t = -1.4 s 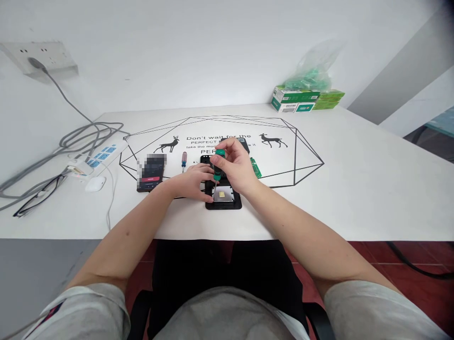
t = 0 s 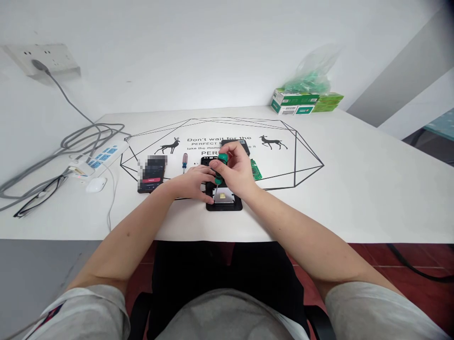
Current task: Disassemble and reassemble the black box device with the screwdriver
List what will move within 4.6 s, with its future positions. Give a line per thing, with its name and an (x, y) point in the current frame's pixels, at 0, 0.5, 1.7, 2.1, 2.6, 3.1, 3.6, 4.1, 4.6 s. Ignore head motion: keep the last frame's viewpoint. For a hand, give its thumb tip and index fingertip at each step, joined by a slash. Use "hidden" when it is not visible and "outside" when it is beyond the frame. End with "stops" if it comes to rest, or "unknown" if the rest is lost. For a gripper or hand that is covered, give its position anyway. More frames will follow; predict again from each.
left hand: (212, 203)/(217, 189) (212, 203)/(217, 189) (213, 203)/(216, 188) (213, 203)/(216, 188) (213, 202)/(216, 187) (213, 202)/(216, 188) (213, 203)/(216, 188) (213, 203)/(217, 189) (213, 201)/(211, 202)

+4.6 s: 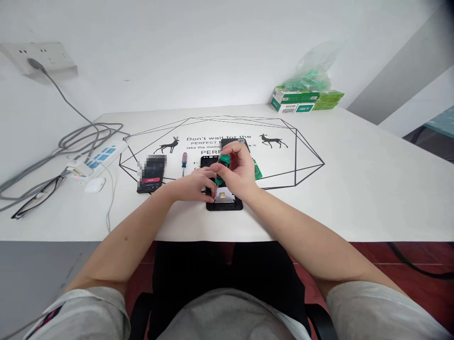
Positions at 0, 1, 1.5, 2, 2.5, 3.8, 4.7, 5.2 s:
green and black screwdriver: (221, 174) (220, 173) (220, 174) (219, 174) (218, 173) (219, 175) (210, 179) (211, 176)
left hand: (213, 201)/(211, 202) (214, 201)/(214, 203) (213, 200)/(214, 204) (214, 201)/(215, 204) (215, 200)/(215, 204) (215, 200)/(215, 206) (214, 201)/(216, 201) (214, 201)/(214, 187)
right hand: (208, 164)/(222, 157) (208, 167)/(220, 157) (207, 169)/(219, 158) (207, 167)/(217, 157) (207, 169)/(215, 158) (206, 171)/(216, 159) (202, 177)/(201, 166) (213, 166)/(202, 164)

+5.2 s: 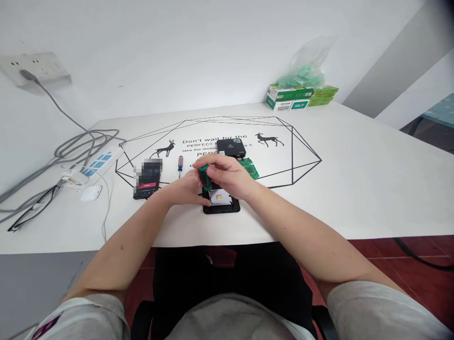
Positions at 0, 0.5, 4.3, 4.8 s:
green and black screwdriver: (205, 179) (209, 178) (209, 176) (210, 172)
left hand: (211, 204)/(211, 189) (212, 205)/(216, 181) unknown
right hand: (206, 170)/(195, 168) (210, 159)/(204, 164) (205, 159)/(201, 157) (198, 170)/(203, 154)

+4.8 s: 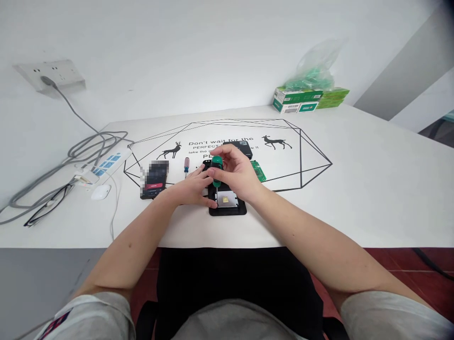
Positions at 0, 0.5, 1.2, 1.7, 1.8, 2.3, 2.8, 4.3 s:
green and black screwdriver: (217, 174) (215, 172) (238, 156) (238, 155) (237, 158) (233, 167) (231, 168) (231, 177)
left hand: (217, 206)/(217, 184) (218, 205)/(218, 204) (200, 173)/(203, 176) (192, 162)/(196, 164) (199, 167)/(202, 165) (217, 211)/(217, 196) (215, 213)/(209, 198) (217, 217)/(225, 191)
right hand: (205, 172)/(210, 156) (209, 165)/(211, 153) (235, 138)/(242, 134) (234, 140)/(240, 134) (232, 143)/(237, 136) (225, 158)/(226, 150) (223, 161)/(222, 155) (233, 164)/(226, 164)

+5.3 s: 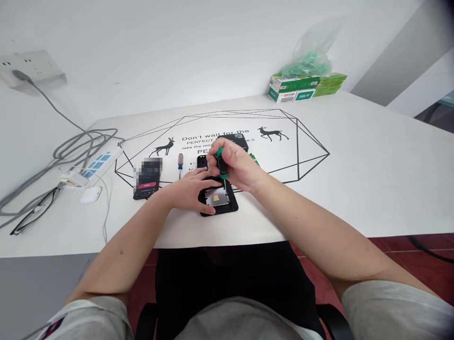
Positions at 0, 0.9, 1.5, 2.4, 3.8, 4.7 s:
green and black screwdriver: (223, 167) (221, 167) (221, 169) (223, 171) (219, 170) (240, 138)
left hand: (214, 212)/(221, 186) (215, 213)/(222, 187) (218, 210)/(222, 188) (224, 194)/(226, 193) (228, 197)/(228, 194) (215, 174)/(214, 178)
right hand: (221, 146)/(214, 153) (223, 133)/(215, 147) (214, 148)/(213, 150) (214, 152)/(210, 153) (212, 149)/(203, 146) (240, 116)/(240, 111)

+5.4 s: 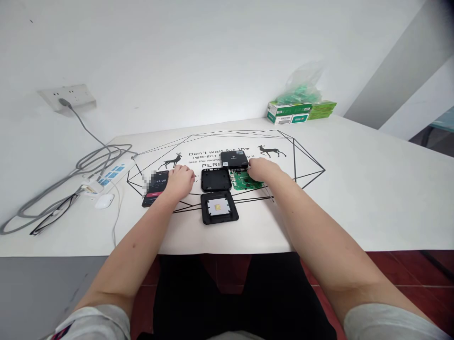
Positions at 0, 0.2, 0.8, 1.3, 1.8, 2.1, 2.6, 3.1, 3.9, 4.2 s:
green and black screwdriver: (244, 161) (245, 164) (250, 171) (250, 171) (250, 171) (250, 171) hidden hidden hidden hidden
silver metal plate with yellow pad: (219, 207) (219, 207) (219, 207) (218, 207) (244, 195) (248, 200) stops
green circuit board: (246, 180) (246, 180) (246, 180) (246, 180) (246, 180) (246, 180) (246, 180) (234, 179) (237, 168) (237, 166)
left hand: (193, 177)/(194, 180) (195, 178)/(196, 180) (186, 168)/(192, 164) (208, 191)/(214, 179) (204, 195)/(211, 188) (204, 194)/(211, 189) (208, 191)/(210, 191) (209, 190)/(210, 188) (209, 190)/(210, 184) (209, 189)/(209, 181)
right hand: (250, 171)/(249, 168) (241, 164)/(243, 160) (219, 199)/(223, 196) (224, 217)/(221, 208) (253, 202)/(248, 192) (256, 206)/(249, 196) (249, 194)/(247, 190) (251, 191)/(252, 188) (241, 160)/(243, 163) (245, 164)/(246, 168)

